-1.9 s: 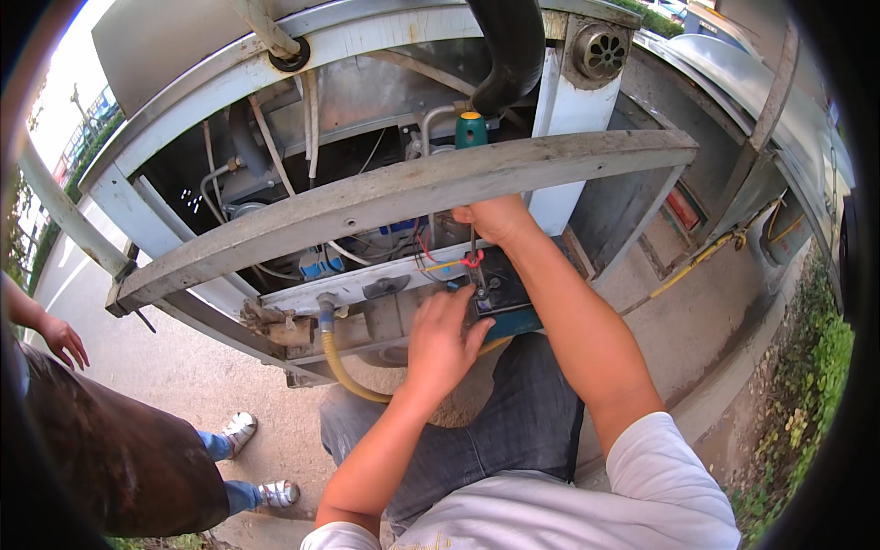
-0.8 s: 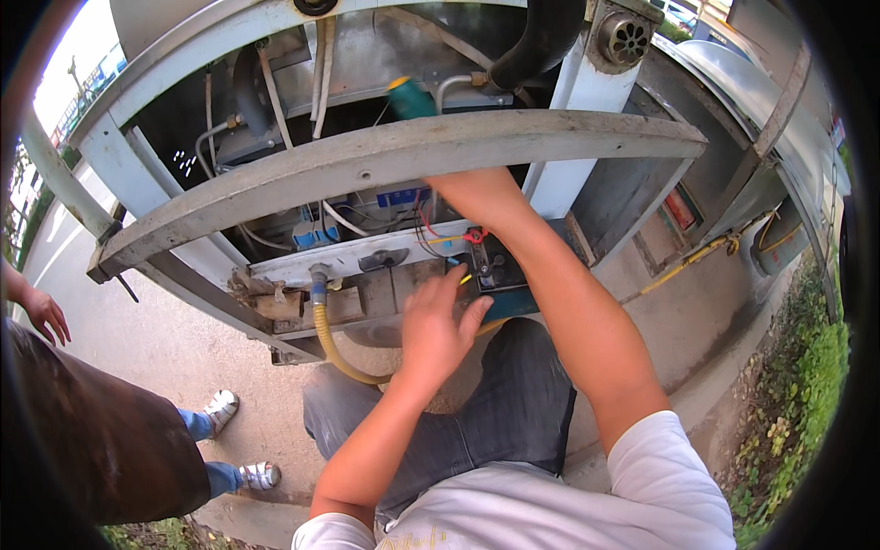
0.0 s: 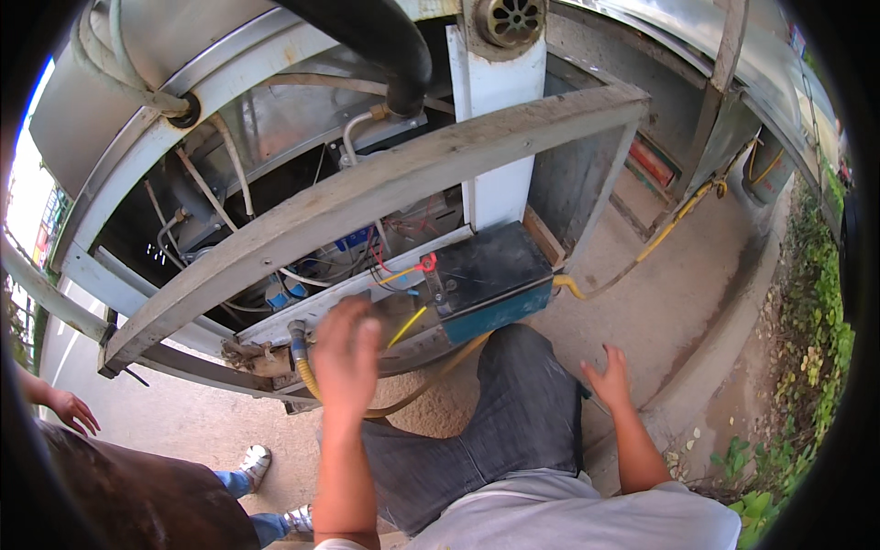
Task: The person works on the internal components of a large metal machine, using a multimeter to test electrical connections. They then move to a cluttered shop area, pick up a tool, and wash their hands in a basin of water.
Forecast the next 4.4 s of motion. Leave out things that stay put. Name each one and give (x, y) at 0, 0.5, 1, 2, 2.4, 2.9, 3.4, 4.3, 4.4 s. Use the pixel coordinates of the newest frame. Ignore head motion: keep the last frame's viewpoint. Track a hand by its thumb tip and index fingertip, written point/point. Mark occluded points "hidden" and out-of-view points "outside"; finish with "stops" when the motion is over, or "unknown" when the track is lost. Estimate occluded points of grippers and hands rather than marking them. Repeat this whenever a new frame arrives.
black and teal battery with yellow leads: (492, 279) (497, 279) (498, 296) (502, 324) (356, 289) (338, 277) (341, 265) (331, 241) (332, 241)
left hand: (371, 322)/(365, 306) (473, 299)/(445, 240) (486, 283)/(459, 264) (482, 335)/(457, 291) (326, 315)/(336, 287) (286, 262)/(303, 259) (293, 234)/(312, 239) (279, 212)/(286, 207) (278, 212)/(285, 207)
right hand: (588, 364)/(607, 344) (504, 314)/(493, 320) (494, 319)/(492, 305) (526, 350)/(493, 328) (401, 294)/(381, 295) (343, 237)/(329, 253) (352, 213)/(331, 234) (337, 187)/(327, 192) (337, 187)/(326, 193)

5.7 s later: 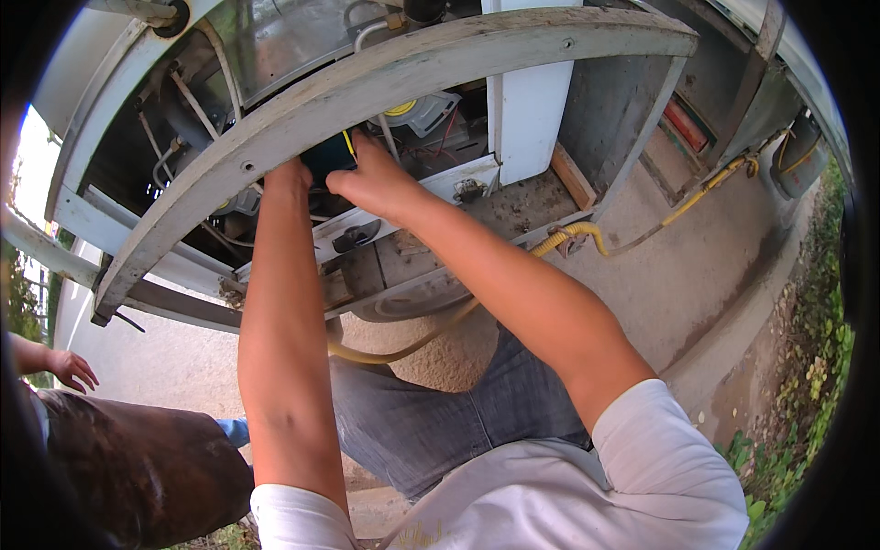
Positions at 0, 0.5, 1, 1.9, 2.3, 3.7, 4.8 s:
black and teal battery with yellow leads: (327, 155) (314, 162) (329, 157) (319, 166) (270, 118) stops
black wire with blue connector: hidden hidden hidden hidden hidden (402, 212) (415, 169)
left hand: (280, 103)/(288, 98) (305, 121)/(286, 105) (324, 119)/(309, 100) (291, 127)/(277, 115) (303, 159)/(294, 154) (335, 175)/(346, 174) (362, 151)/(365, 143)
right hand: (337, 172)/(347, 138) (342, 183)/(360, 133) (344, 189)/(352, 139) (342, 197)/(348, 170) (346, 170)/(359, 157) (404, 213)/(385, 200) (397, 156)/(394, 148)

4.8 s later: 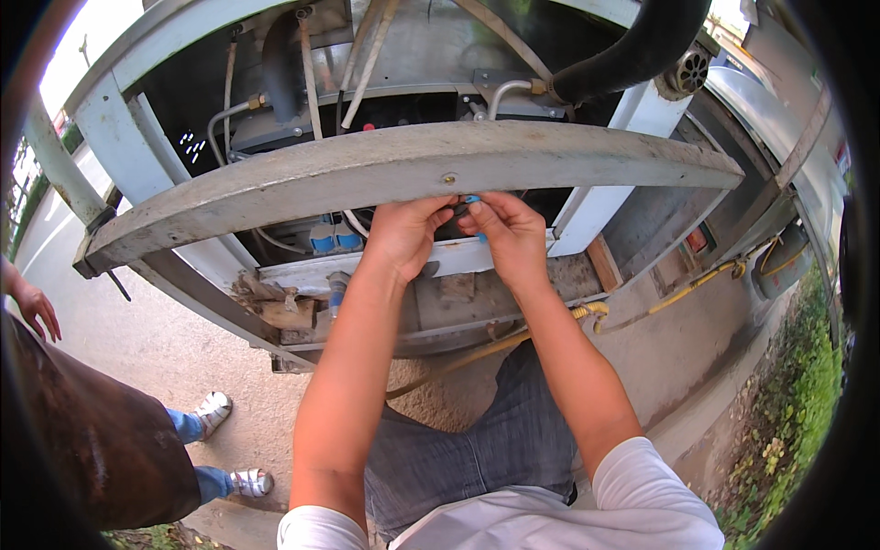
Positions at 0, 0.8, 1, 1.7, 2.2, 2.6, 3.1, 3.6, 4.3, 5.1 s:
black wire with blue connector: (476, 220) (460, 208) (461, 209) (470, 236) (473, 235) (454, 249) (456, 251) (456, 252) (452, 255) (480, 266)
left hand: (444, 189)/(446, 182) (448, 193)/(441, 174) (449, 191)/(441, 174) (449, 193)/(439, 175) (439, 191)/(433, 177) (434, 181)/(433, 172) (434, 178)/(433, 166) (435, 179)/(440, 176) (428, 183)/(423, 173) (434, 184)/(428, 172)
right hand: (475, 205)/(471, 196) (470, 202)/(466, 202) (469, 203)/(466, 202) (465, 200)/(463, 199) (465, 222)/(472, 210) (452, 202)/(461, 189) (468, 201)/(472, 205) (462, 190)/(461, 197) stops

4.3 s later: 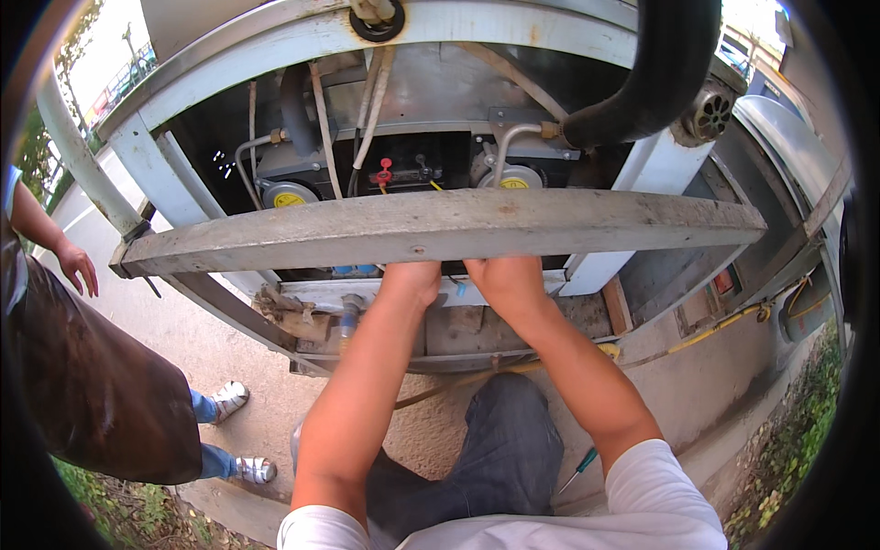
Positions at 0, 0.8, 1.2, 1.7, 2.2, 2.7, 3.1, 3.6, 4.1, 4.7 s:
black wire with blue connector: (461, 289) (484, 302) (472, 298) (451, 276) (475, 294) (475, 288) (475, 287) (490, 277) hidden hidden
left hand: (443, 216)/(440, 206) (448, 218)/(445, 205) (452, 217)/(457, 212) (450, 215)/(456, 208) (459, 214)/(464, 206) (452, 213)/(450, 203) (451, 216)/(452, 204) (445, 222)/(443, 209) (451, 229)/(445, 209) (455, 234)/(449, 215)
right hand: (470, 237)/(476, 224) (472, 233)/(480, 232) (492, 220)/(484, 237) (483, 222)/(476, 235) (492, 229)/(484, 240) (475, 228)/(476, 216) (487, 287)/(475, 273) (490, 253)/(484, 247) (485, 245)/(482, 242) (479, 245)/(481, 241)

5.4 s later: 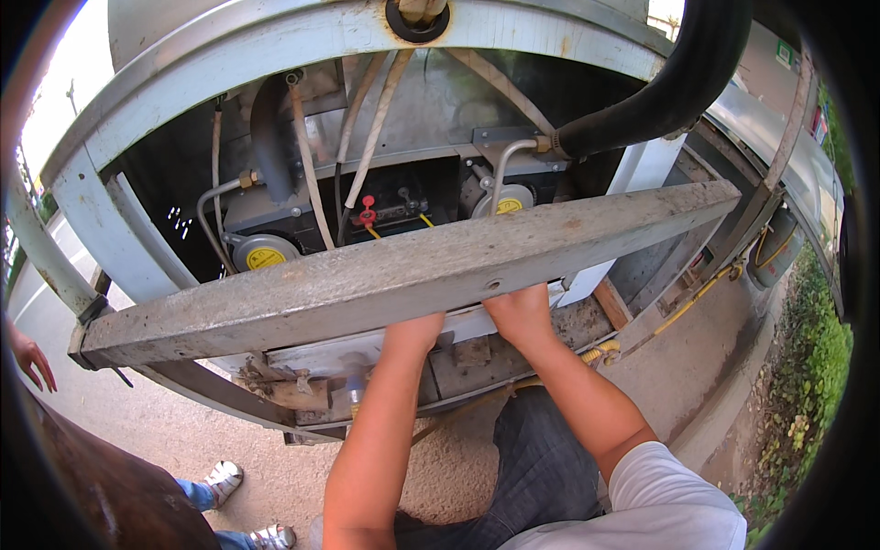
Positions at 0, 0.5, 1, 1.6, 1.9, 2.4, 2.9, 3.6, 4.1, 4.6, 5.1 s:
black wire with blue connector: hidden hidden hidden (490, 304) (480, 294) hidden hidden (426, 306) hidden hidden hidden
left hand: (443, 272)/(430, 252) (445, 261)/(430, 243) (446, 262)/(431, 245) (436, 275)/(427, 258) (436, 295)/(432, 285) (419, 273)/(423, 268) (439, 275)/(431, 261) (390, 304)/(395, 294) (372, 242)/(390, 237) (389, 251)/(391, 242) (385, 245)/(386, 236)
right hand: (475, 273)/(478, 266) (473, 272)/(472, 266) (469, 280)/(469, 257) (514, 287)/(509, 275) (508, 311)/(489, 298) (473, 268)/(474, 270) (468, 277)/(462, 275) (421, 311)/(417, 298) (396, 277)/(406, 268) (409, 274)/(410, 272) (401, 274)/(413, 263)

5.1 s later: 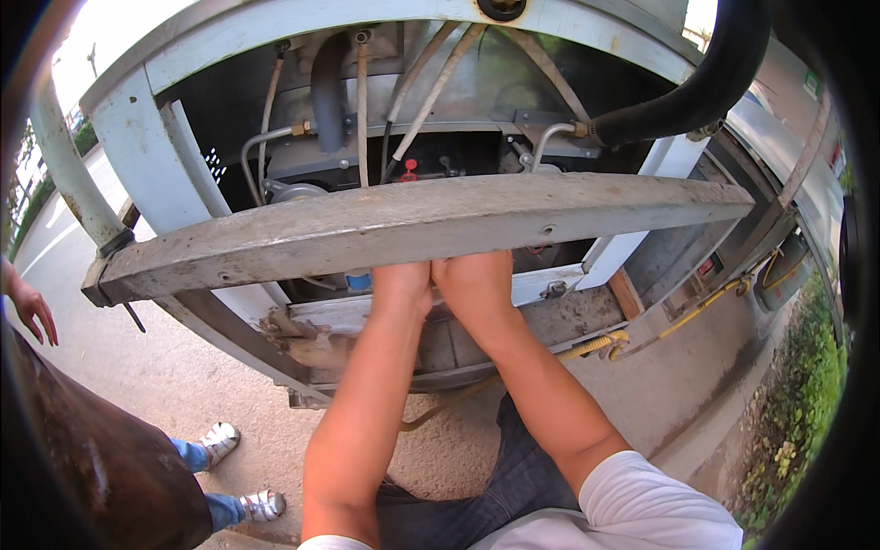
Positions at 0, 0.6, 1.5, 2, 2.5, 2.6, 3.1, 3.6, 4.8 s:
left hand: (423, 209)/(423, 201) (426, 213)/(424, 204) (425, 222)/(425, 213) (421, 244)/(424, 227) (431, 238)/(423, 213) (433, 239)/(425, 214) (406, 247)/(405, 223) (423, 225)/(420, 206) (411, 233)/(412, 211)
right hand: (435, 238)/(447, 229) (445, 229)/(442, 226) (481, 254)/(472, 248) (485, 243)/(474, 244) (484, 247)/(473, 246) (483, 247)/(472, 245) (484, 244)/(475, 243) (482, 237)/(472, 235) (482, 232)/(477, 227)

